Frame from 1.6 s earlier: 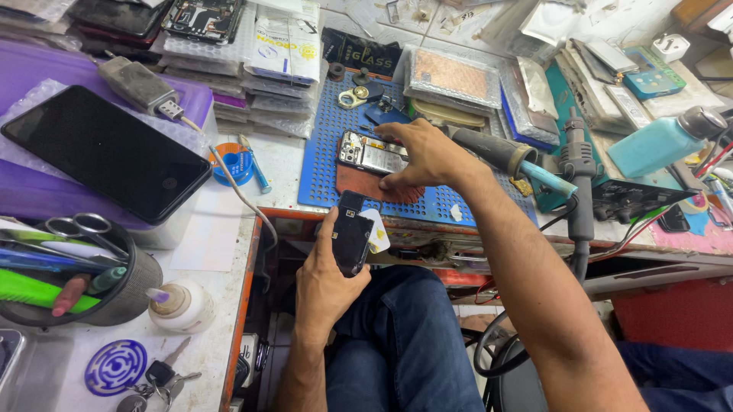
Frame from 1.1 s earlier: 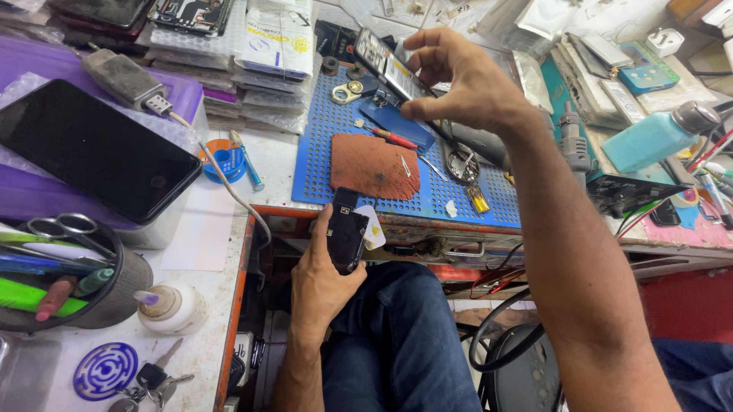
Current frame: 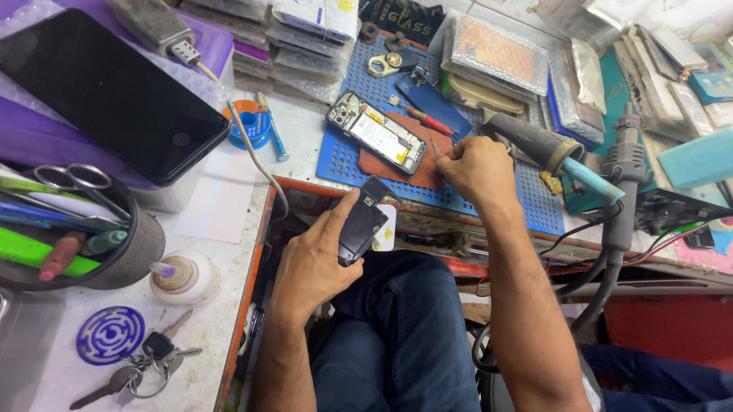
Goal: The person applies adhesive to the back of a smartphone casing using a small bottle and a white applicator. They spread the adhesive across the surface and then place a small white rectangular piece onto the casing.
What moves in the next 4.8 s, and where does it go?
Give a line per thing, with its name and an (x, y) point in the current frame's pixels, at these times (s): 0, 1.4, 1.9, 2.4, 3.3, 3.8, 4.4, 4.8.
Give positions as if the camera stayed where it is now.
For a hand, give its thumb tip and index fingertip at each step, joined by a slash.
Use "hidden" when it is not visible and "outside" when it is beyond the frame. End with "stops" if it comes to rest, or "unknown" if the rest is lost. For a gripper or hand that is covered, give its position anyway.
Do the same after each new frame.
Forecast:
thin white plastic card: (385, 228) (379, 242) (378, 243) (379, 241) (380, 240) (381, 237) stops
small thin metal blade: (436, 150) hidden hidden hidden (379, 208) (381, 205) stops
right hand: (444, 161)/(453, 163) (376, 202)/(375, 191) (376, 202)/(372, 194) (380, 209)/(378, 202) (393, 215)/(388, 204) (397, 214)/(393, 201) stops

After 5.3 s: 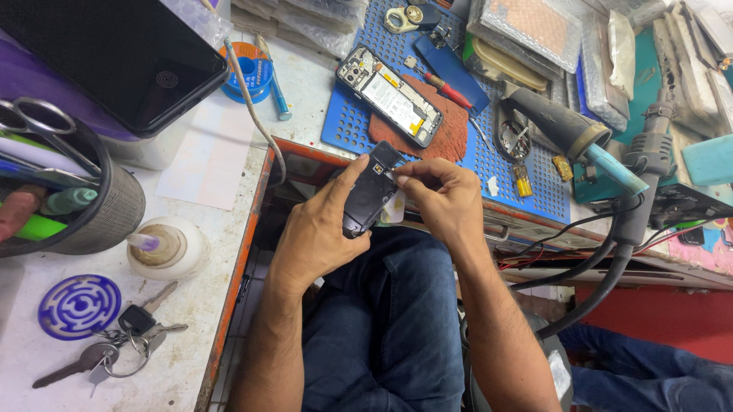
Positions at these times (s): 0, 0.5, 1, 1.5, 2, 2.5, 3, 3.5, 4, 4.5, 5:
thin white plastic card: (393, 207) (392, 207) (393, 206) (392, 207) (389, 209) (391, 196) (403, 200) (412, 191) stops
left hand: (367, 230)/(362, 151) (365, 230)/(361, 152) (364, 231)/(361, 153) (366, 232)/(360, 152) (364, 232)/(361, 150) (363, 229)/(358, 145) (381, 235)/(358, 152) (388, 231)/(364, 154) stops
right hand: (403, 180)/(401, 171) (398, 180)/(395, 168) (395, 177)/(394, 162) (389, 171)/(386, 158) (390, 177)/(383, 164) (442, 158)/(444, 146) (418, 190)/(423, 169) (417, 183)/(420, 176) (415, 183)/(416, 176) stops

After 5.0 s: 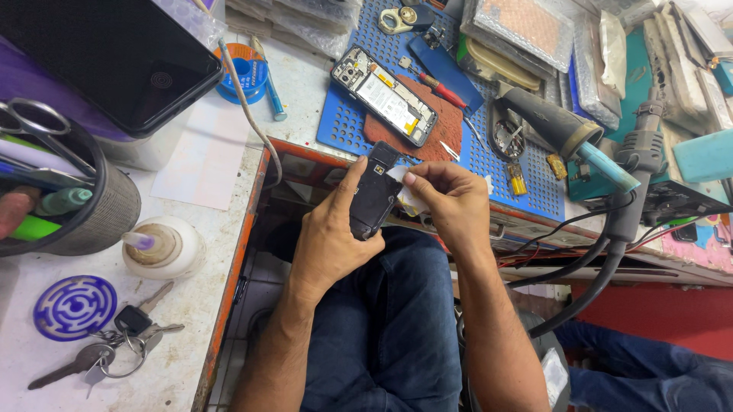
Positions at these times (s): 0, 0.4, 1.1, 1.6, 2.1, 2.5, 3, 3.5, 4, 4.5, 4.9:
thin white plastic card: (407, 189) (408, 193) (403, 186) (402, 183) (403, 181) (402, 172) (401, 173) (400, 175) (411, 179) (414, 190) (404, 176)
right hand: (409, 177)/(410, 173) (409, 184)/(408, 177) (407, 175)/(409, 170) (410, 173)/(410, 167) (411, 170)/(412, 165) (409, 167)/(412, 161) (407, 168)/(412, 156) (407, 170)/(409, 163) (420, 167)/(421, 158) (419, 180)/(420, 172) (407, 176)/(411, 164)

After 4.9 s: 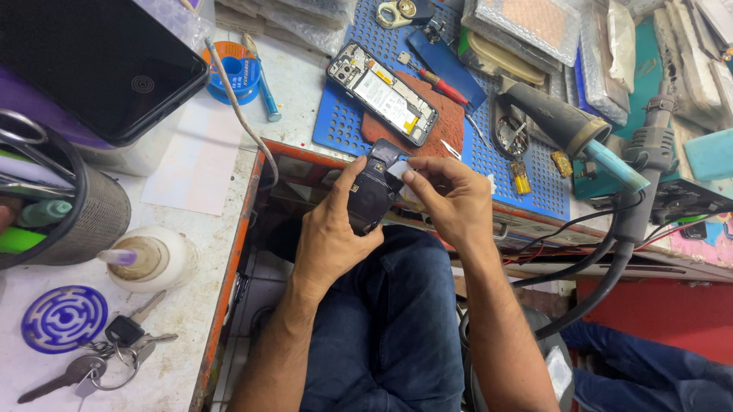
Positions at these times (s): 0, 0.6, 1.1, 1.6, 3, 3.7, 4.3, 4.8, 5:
black phone back casing: (374, 188) (374, 188) (352, 188) (344, 187) (352, 204) (350, 215) (347, 224) (365, 239) (368, 241)
thin white plastic card: (404, 176) (404, 177) (389, 167) (378, 161) (389, 180) hidden hidden (385, 200) (388, 204)
small white bottle with purple nozzle: (150, 259) (150, 259) (150, 259) (150, 259) (452, 127) (288, 206) (129, 296) stops
left hand: (381, 223)/(359, 156) (382, 225)/(357, 155) (385, 225)/(325, 153) (386, 218)/(307, 158) (389, 242)/(319, 175) (376, 245)/(328, 191) (349, 239)/(343, 189) (317, 223)/(383, 218) (324, 222)/(388, 223)
right hand: (408, 176)/(411, 163) (407, 169)/(408, 165) (411, 171)/(418, 137) (116, 314)/(121, 206) (450, 131)/(428, 122) (259, 265)/(281, 181) (302, 257)/(325, 185) (402, 204)/(400, 191) (401, 207)/(402, 197)

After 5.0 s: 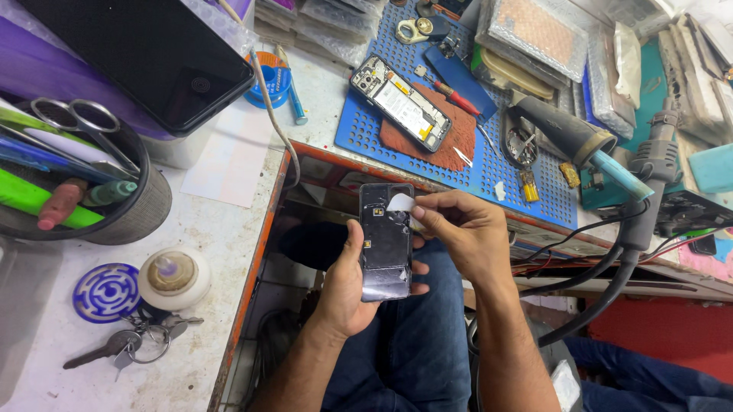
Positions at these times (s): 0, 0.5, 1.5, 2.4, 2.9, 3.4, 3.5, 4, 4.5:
thin white plastic card: (405, 207) (410, 214) (415, 220) (409, 213) stops
left hand: (345, 222)/(405, 225) (349, 224)/(409, 233) (357, 225)/(413, 235) stops
right hand: (418, 210)/(419, 201) (424, 215)/(421, 206) (429, 221)/(427, 212) (425, 215)/(426, 205) stops

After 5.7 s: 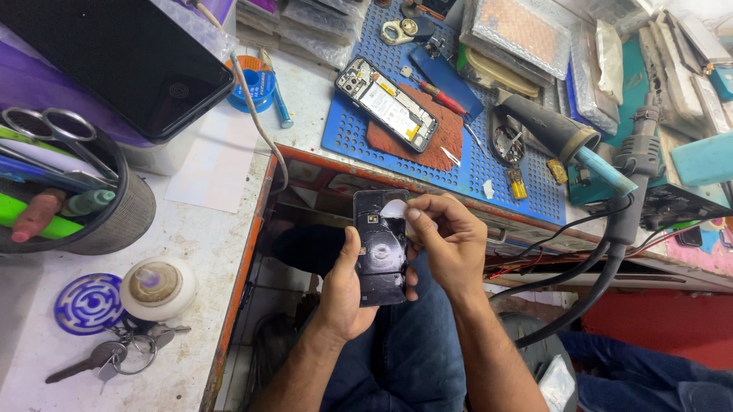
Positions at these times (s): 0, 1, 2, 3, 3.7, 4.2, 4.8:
black phone back casing: (379, 248) (381, 248) (379, 247) (380, 245) (382, 243) (380, 239) (375, 209)
thin white plastic card: (397, 213) (398, 212) (394, 209) (395, 207) (399, 207) (401, 202) (397, 179)
left hand: (346, 229)/(404, 237) (345, 230)/(404, 237) (343, 228)/(403, 236) (344, 228)/(404, 233) (346, 224)/(406, 232) (343, 219)/(404, 227) (341, 184)/(394, 202)
right hand: (414, 214)/(414, 206) (411, 211)/(411, 206) (411, 211)/(410, 204) (412, 208)/(412, 201) (416, 207)/(417, 201) (414, 209)/(416, 193) (408, 182)/(408, 175)

